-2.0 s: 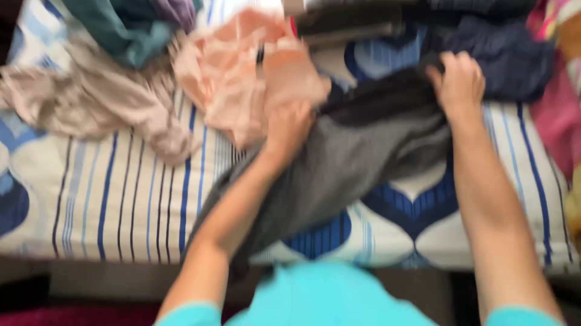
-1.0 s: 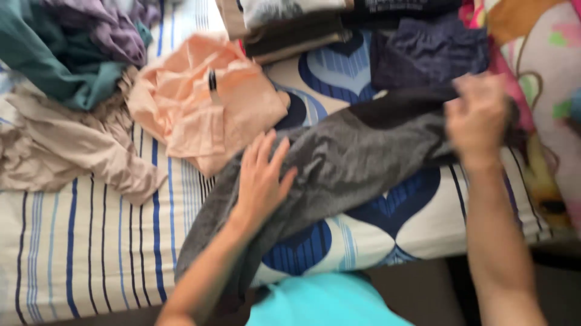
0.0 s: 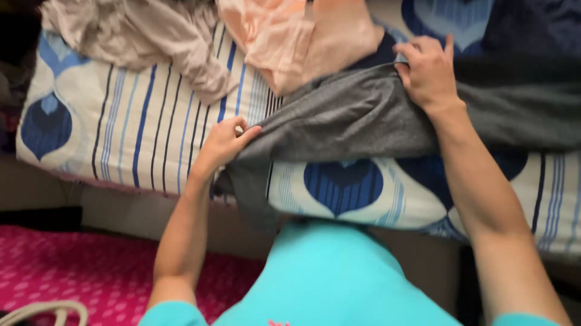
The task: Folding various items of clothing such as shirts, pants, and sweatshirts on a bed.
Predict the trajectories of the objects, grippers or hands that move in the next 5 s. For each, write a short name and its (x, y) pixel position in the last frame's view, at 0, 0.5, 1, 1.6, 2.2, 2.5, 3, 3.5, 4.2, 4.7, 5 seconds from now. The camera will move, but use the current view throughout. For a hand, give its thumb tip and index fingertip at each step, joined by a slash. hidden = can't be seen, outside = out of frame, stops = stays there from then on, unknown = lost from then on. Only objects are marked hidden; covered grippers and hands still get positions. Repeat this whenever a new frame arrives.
gray and black sweatpants: (399, 113) (361, 146) (347, 153) (348, 142) (345, 150) (348, 156) (352, 151) (358, 141) (349, 137) (350, 147) (349, 146)
left hand: (262, 138)/(249, 141) (246, 196)/(246, 194) (256, 176)/(259, 176) (162, 157)/(159, 157) (180, 182)/(173, 171) (215, 190)/(206, 190) (177, 194)/(178, 178) (211, 177)/(204, 172) (158, 139)/(172, 137) (179, 160)/(184, 157) (204, 178)/(202, 165)
right hand: (397, 68)/(400, 62) (355, 128)/(348, 108) (302, 142)/(307, 133) (288, 106)/(288, 94) (230, 183)/(216, 170) (222, 141)/(213, 135) (236, 111)/(234, 103) (234, 103)/(230, 96) (210, 214)/(188, 188) (320, 113)/(326, 97) (317, 111)/(321, 101)

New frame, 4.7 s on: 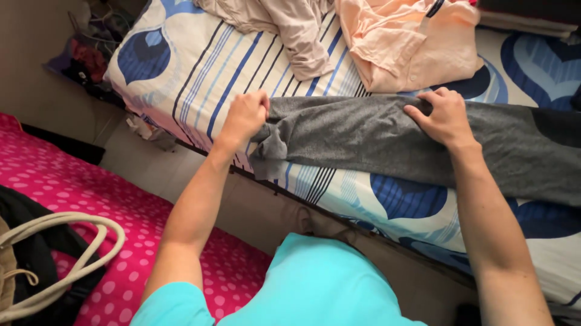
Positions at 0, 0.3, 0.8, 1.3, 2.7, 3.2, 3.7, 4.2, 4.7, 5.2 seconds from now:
gray and black sweatpants: (436, 145) (435, 143) (434, 141) (418, 137) (549, 158) (568, 169) (530, 168) (577, 158) (492, 136) (471, 149)
left hand: (266, 109)/(269, 109) (283, 132)/(284, 121) (295, 112)/(302, 98) (271, 103)/(267, 96) (460, 173)/(483, 145) (456, 190)/(498, 173) (547, 229)/(579, 203) (559, 107)/(565, 117) (424, 117)/(427, 94) (558, 116)/(543, 106)
right hand: (409, 108)/(419, 96) (408, 105)/(414, 98) (306, 130)/(309, 104) (266, 157)/(270, 119) (567, 137)/outside outside outside outside (445, 184)/(446, 150) (535, 166)/(543, 167)

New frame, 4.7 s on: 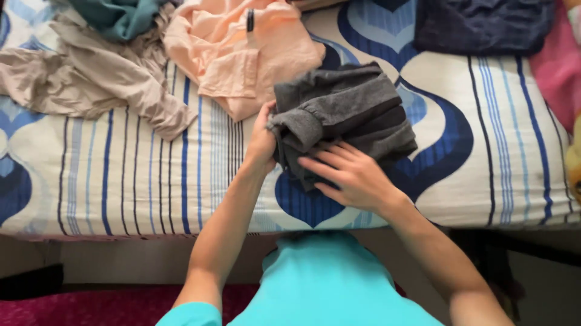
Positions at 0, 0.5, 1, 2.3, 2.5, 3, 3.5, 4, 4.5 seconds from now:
gray and black sweatpants: (343, 122) (341, 134) (351, 126) (339, 130) (342, 127) (338, 131) (334, 128) (338, 131) (344, 131)
left hand: (288, 126)/(282, 101) (385, 79)/(375, 70) (371, 60)/(361, 60) (380, 70)/(367, 65) (380, 54)/(370, 52) (337, 133)/(336, 98) (310, 209)/(328, 170) (330, 104)/(331, 76) (345, 111)/(322, 92)
right hand: (322, 188)/(299, 165) (396, 125)/(404, 122) (417, 142)/(418, 144) (396, 115)/(402, 118) (404, 105)/(408, 119) (351, 127)/(365, 102) (353, 112)/(368, 84) (377, 112)/(389, 94) (363, 167)/(378, 148)

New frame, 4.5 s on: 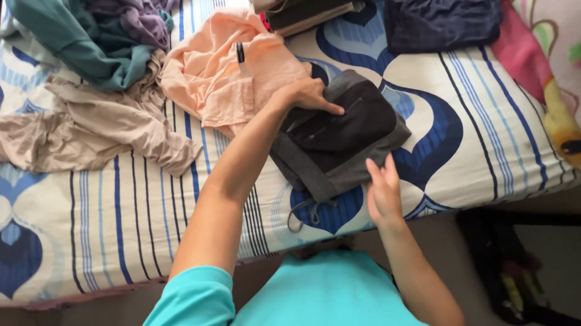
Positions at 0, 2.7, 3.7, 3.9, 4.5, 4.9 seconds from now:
peach shirt: (234, 72) (234, 72) (217, 64) (224, 89) (230, 86) (205, 57)
left hand: (338, 115)/(311, 102) (531, 87)/(549, 58) (240, 112)/(238, 94) (235, 157)/(241, 133) (207, 112)/(162, 102) (194, 77)/(149, 59)
right hand: (367, 164)/(376, 144) outside (276, 72)/(256, 65) (298, 118)/(276, 105) (258, 71)/(261, 39) (231, 57)/(224, 19)

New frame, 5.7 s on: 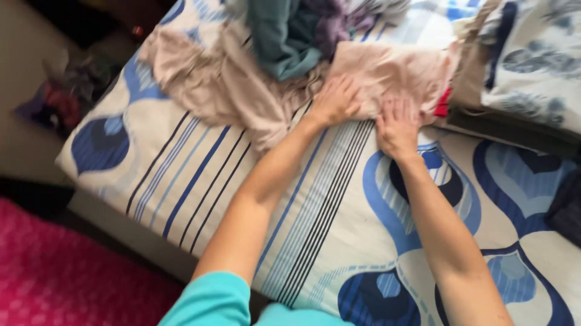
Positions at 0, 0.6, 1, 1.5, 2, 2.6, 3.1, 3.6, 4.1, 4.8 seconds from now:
peach shirt: (392, 80) (405, 129) stops
teal sweatshirt: (281, 38) (307, 18) (330, 234) outside outside outside outside outside (534, 319) outside
left hand: (357, 107)/(357, 86) (295, 6)/outside outside/(448, 315) outside (388, 244)/(394, 233) (398, 171)/(410, 147) (478, 225)/(509, 190) (405, 261)/(428, 256) (401, 112)/(385, 108) (325, 174)/(343, 170)
right hand: (375, 121)/(382, 99) (373, 169)/(376, 148) (397, 226)/(391, 195) outside outside outside outside outside outside outside

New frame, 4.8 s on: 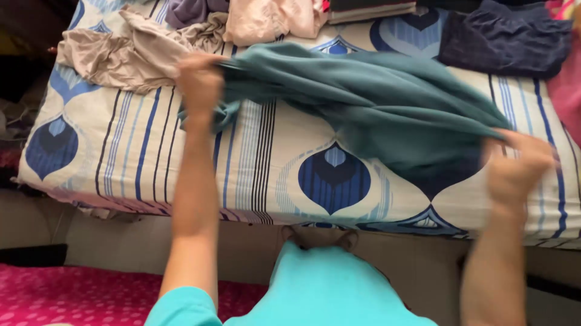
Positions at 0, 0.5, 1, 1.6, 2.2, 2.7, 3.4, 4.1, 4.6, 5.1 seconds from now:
teal sweatshirt: (368, 100) (318, 105) (368, 89) (331, 96) (307, 94) (333, 94) (337, 98) (341, 103) (340, 105) (337, 99)
left hand: (220, 72)/(231, 62) (321, 148)/(331, 127) (278, 39)/(275, 40) (260, 79)/(263, 73) (304, 89)/(295, 64) (290, 95)/(289, 87) (329, 97)/(327, 94) (336, 81)/(334, 77) (332, 85)/(333, 77) (302, 53)/(305, 48)
right hand: (482, 143)/(483, 138) (423, 133)/(431, 128) unknown

